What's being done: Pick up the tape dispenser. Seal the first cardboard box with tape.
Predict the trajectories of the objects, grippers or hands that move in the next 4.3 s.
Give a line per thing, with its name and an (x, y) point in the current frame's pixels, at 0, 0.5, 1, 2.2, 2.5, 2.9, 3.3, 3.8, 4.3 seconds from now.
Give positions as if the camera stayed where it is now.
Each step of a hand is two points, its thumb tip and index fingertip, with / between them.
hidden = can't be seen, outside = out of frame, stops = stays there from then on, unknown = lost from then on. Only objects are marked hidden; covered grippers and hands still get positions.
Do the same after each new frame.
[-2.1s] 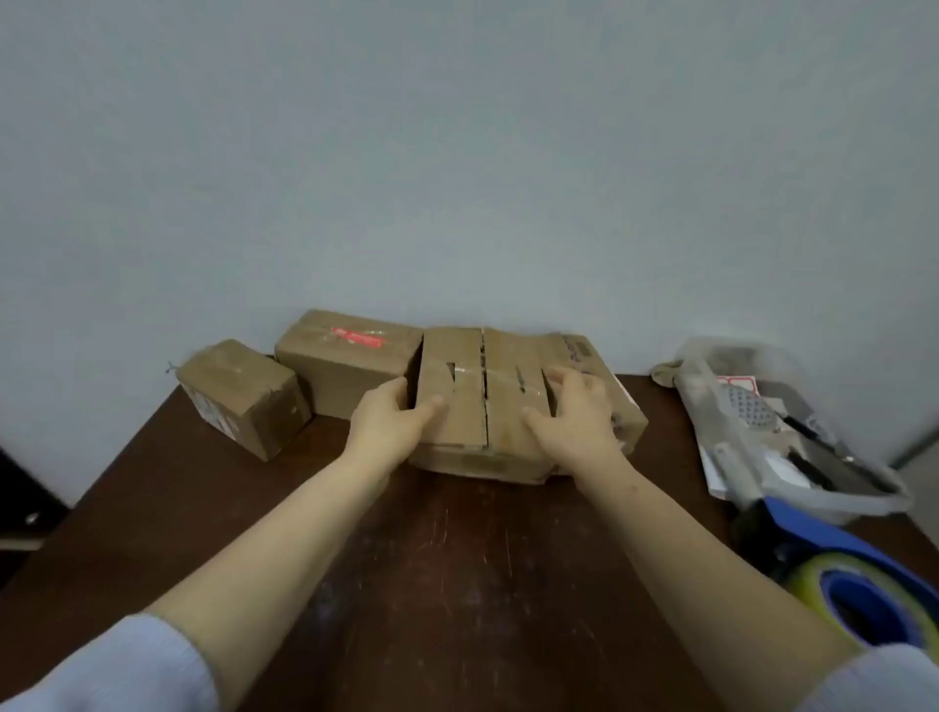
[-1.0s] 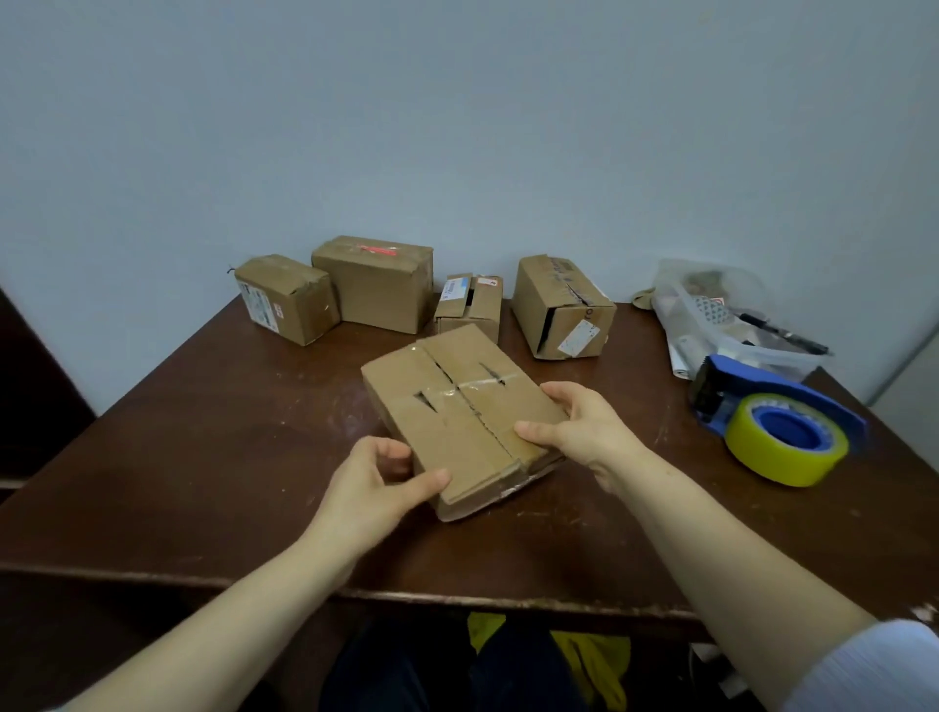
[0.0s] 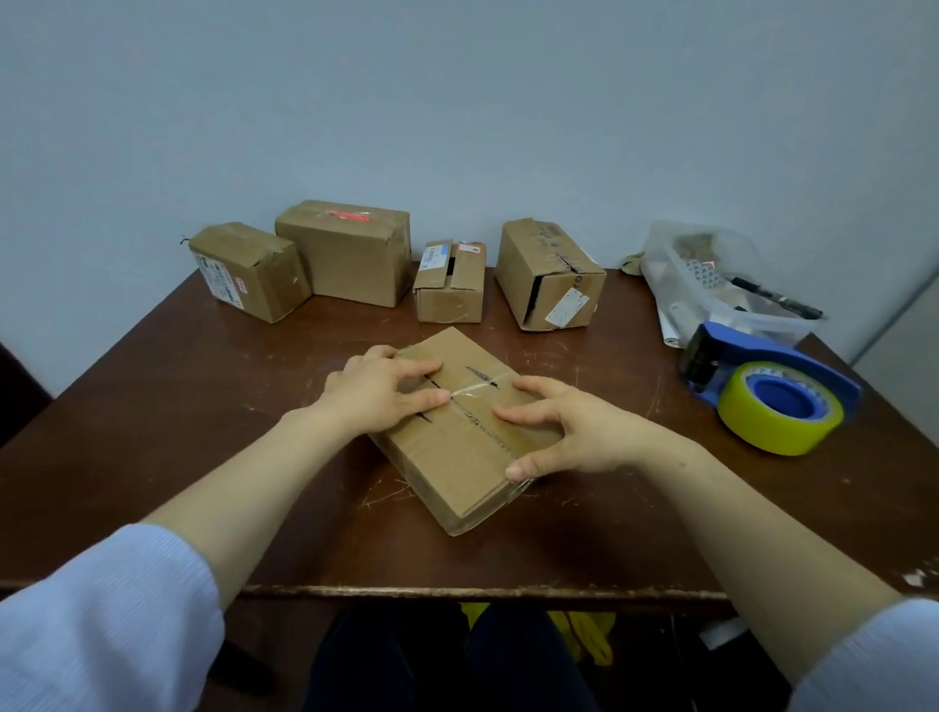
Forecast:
blue tape dispenser with yellowish tape roll: (770, 388) (770, 388) (756, 388) (589, 375) (590, 368) (608, 339) (602, 318) (587, 300) (583, 293)
left hand: (452, 392)/(442, 358) (476, 378)/(444, 362) (565, 340)/(556, 313) (566, 344)/(600, 314) (600, 302)/(613, 306) (509, 264)/(528, 282) (549, 260)/(574, 263) (559, 296)/(536, 263) (530, 256)/(520, 268)
right hand: (503, 472)/(488, 404) (699, 406)/(725, 366) (786, 392)/(816, 371) (584, 369)/(594, 354) (581, 391)/(576, 348) (619, 402)/(614, 314) (610, 395)/(618, 284) (592, 379)/(612, 277) (583, 376)/(603, 279)

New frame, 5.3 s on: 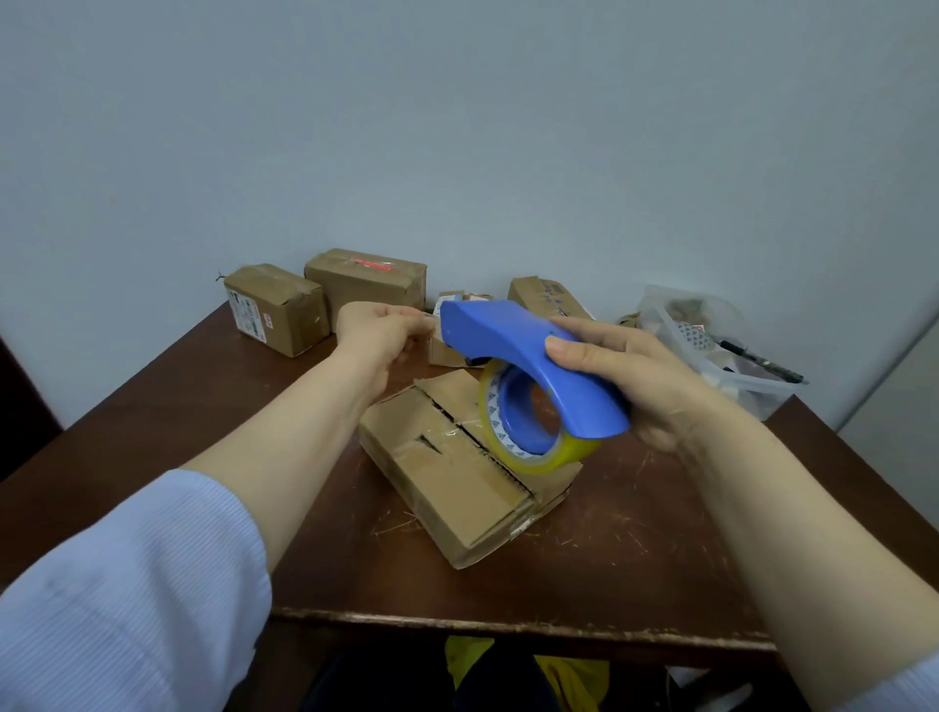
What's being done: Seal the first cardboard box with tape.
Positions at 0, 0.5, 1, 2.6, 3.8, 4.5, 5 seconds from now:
flat cardboard box: (458, 467) (458, 467) (458, 467) (437, 475) (464, 458) (460, 463) (450, 467)
blue tape dispenser with yellowish tape roll: (534, 382) (518, 397) (522, 408) (508, 432) (553, 456) (529, 438) (512, 433)
left hand: (433, 333)/(431, 325) (401, 343)/(391, 333) (387, 330)/(381, 329) (402, 394)/(385, 383) (410, 349)/(408, 343) (463, 363)/(422, 394) (423, 367)/(444, 355)
right hand: (548, 358)/(529, 337) (501, 364)/(503, 323) (500, 381)/(500, 336) (488, 409)/(490, 367) (565, 473)/(560, 386) (522, 424)/(516, 363) (481, 431)/(498, 362)

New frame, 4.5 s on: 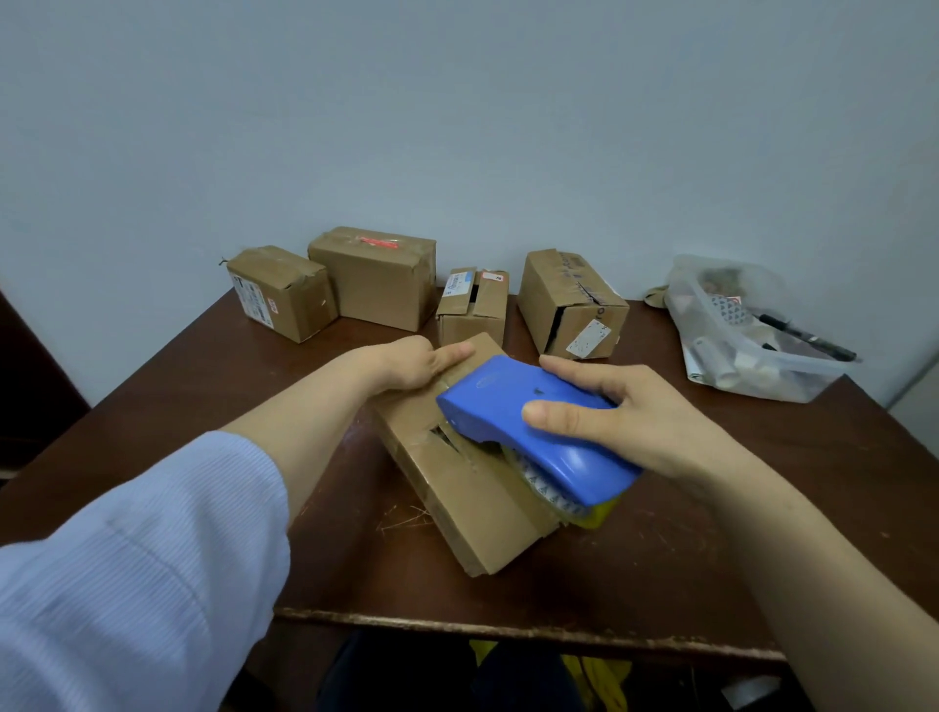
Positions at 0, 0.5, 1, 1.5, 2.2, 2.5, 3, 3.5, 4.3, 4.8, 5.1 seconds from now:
flat cardboard box: (467, 458) (456, 463) (467, 475) (465, 483) (466, 489) (470, 501) (472, 476) (468, 458) (486, 467) (481, 462) (405, 408)
blue tape dispenser with yellowish tape roll: (540, 435) (523, 426) (517, 427) (517, 443) (597, 535) (609, 555) (587, 507) (585, 509) (622, 597) (622, 576) (549, 452)
left hand: (472, 347)/(431, 380) (430, 352)/(453, 338) (441, 367)/(459, 374) (444, 377)/(458, 374) (461, 398)/(470, 381) (446, 407)/(487, 366) (486, 402)/(493, 383) (476, 393)/(481, 365) (529, 443)/(515, 380) (547, 471)/(499, 380) (475, 396)/(414, 344)
right hand: (530, 423)/(526, 349) (487, 426)/(508, 347) (484, 435)/(480, 358) (479, 442)/(488, 386) (556, 551)/(547, 418) (560, 578)/(555, 438) (545, 512)/(548, 428) (546, 514)/(545, 413) (573, 615)/(575, 480) (582, 597)/(574, 462) (527, 462)/(516, 376)

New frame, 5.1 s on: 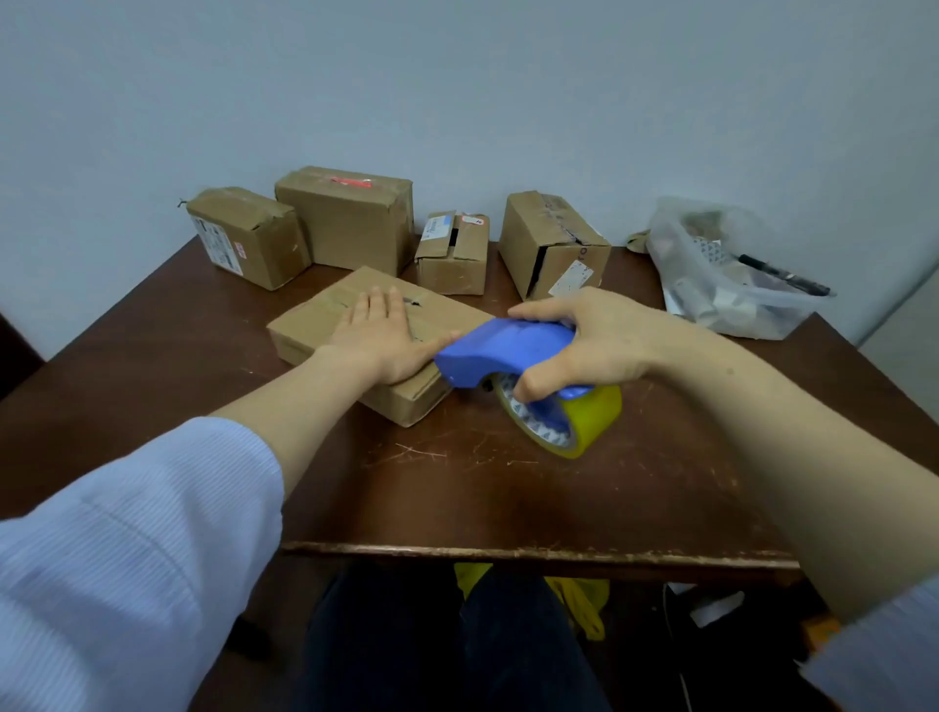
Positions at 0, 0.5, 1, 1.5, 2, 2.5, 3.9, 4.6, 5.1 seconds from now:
flat cardboard box: (384, 341) (361, 326) (352, 295) (359, 305) (357, 296) (353, 288) (293, 205) (291, 198) (299, 193)
blue tape dispenser with yellowish tape roll: (531, 379) (495, 312) (488, 308) (497, 315) (495, 312) (507, 258) (374, 125) (364, 133) (384, 137)
left hand: (456, 335)/(392, 285) (395, 292)/(340, 261) (427, 292)/(418, 275) (401, 296)/(315, 262) (399, 293)/(380, 274) (419, 354)/(399, 274) (274, 161)/(277, 161) (319, 147)/(278, 169) (318, 147)/(279, 167)
right hand: (510, 386)/(497, 307) (503, 337)/(458, 271) (501, 332)/(467, 275) (512, 341)/(472, 280) (507, 335)/(471, 278) (514, 271)/(470, 224) (388, 144)/(359, 80) (372, 137)/(350, 103) (397, 130)/(372, 120)

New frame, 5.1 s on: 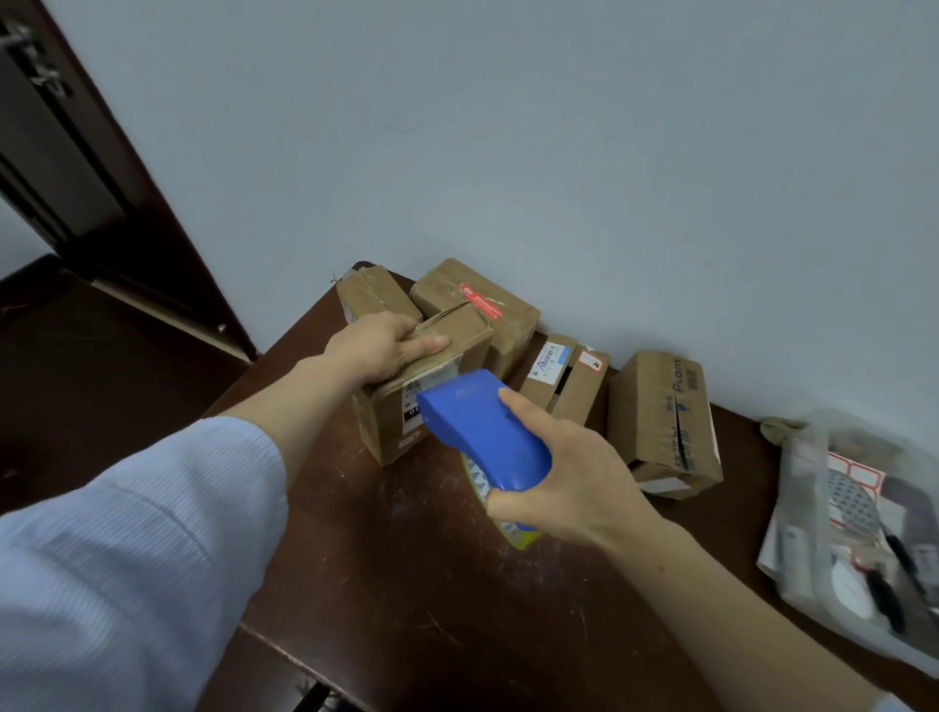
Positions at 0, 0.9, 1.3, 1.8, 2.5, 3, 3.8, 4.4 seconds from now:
flat cardboard box: (415, 385) (404, 388) (423, 383) (425, 387) (441, 415) (464, 422) (475, 427) (472, 437)
blue tape dispenser with yellowish tape roll: (487, 448) (486, 404) (519, 475) (527, 463) (543, 455) (568, 442) (613, 422) (672, 391)
left hand: (447, 336)/(405, 355) (444, 333)/(398, 349) (448, 317)/(419, 326) (460, 384)/(427, 339) (453, 356)/(410, 334) (493, 390)/(482, 331) (500, 376)/(435, 325) (494, 314)/(504, 284)
right hand: (489, 500)/(494, 377) (443, 390)/(479, 371) (481, 466)/(493, 425) (501, 450)/(510, 397) (521, 447)/(532, 389) (543, 431)/(555, 361) (599, 407)/(606, 353) (738, 392)/(662, 383)

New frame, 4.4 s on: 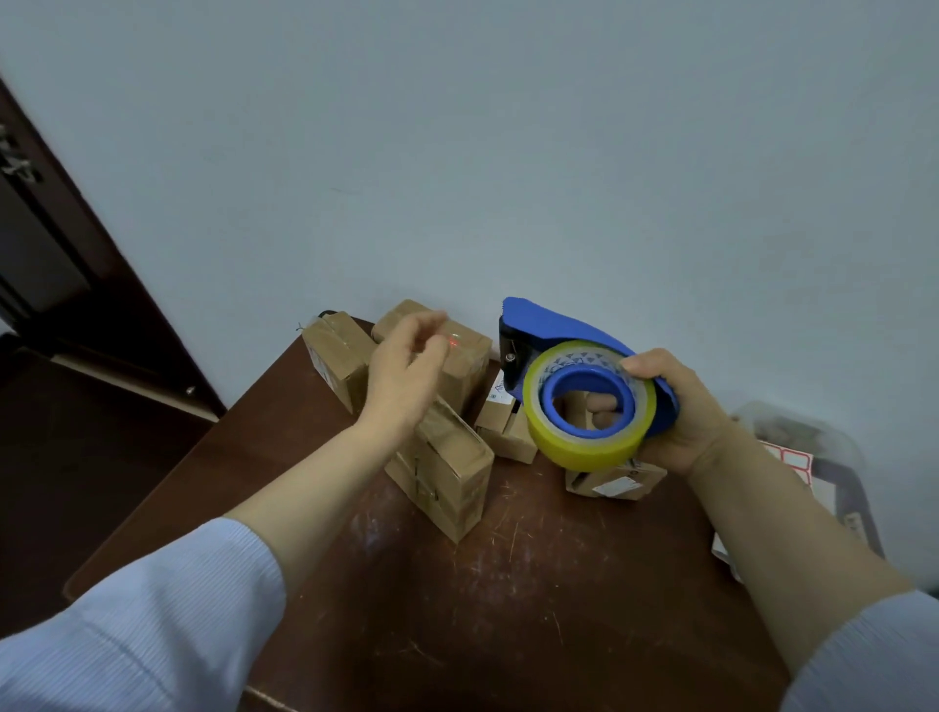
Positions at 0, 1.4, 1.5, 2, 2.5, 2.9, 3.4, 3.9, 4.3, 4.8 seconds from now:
blue tape dispenser with yellowish tape roll: (584, 385) (590, 422) (592, 420) (587, 410) (510, 386) (497, 387) (510, 409) (505, 413) (500, 420) (498, 423)
left hand: (437, 338)/(444, 313) (550, 384)/(564, 338) (567, 380)/(573, 334) (536, 332)/(544, 328) (440, 336)/(448, 339) (385, 312)/(375, 318) (397, 346)/(386, 350) (398, 357)/(388, 365) (397, 364)/(382, 373) (388, 355)/(385, 365)
right hand: (625, 375)/(581, 381) (596, 509)/(595, 411) (600, 512)/(599, 413) (594, 495)/(597, 393) (510, 416)/(518, 315) (494, 398)/(492, 315) (502, 416)/(496, 340) (490, 421)/(488, 346) (488, 430)/(488, 353) (488, 432)/(486, 358)

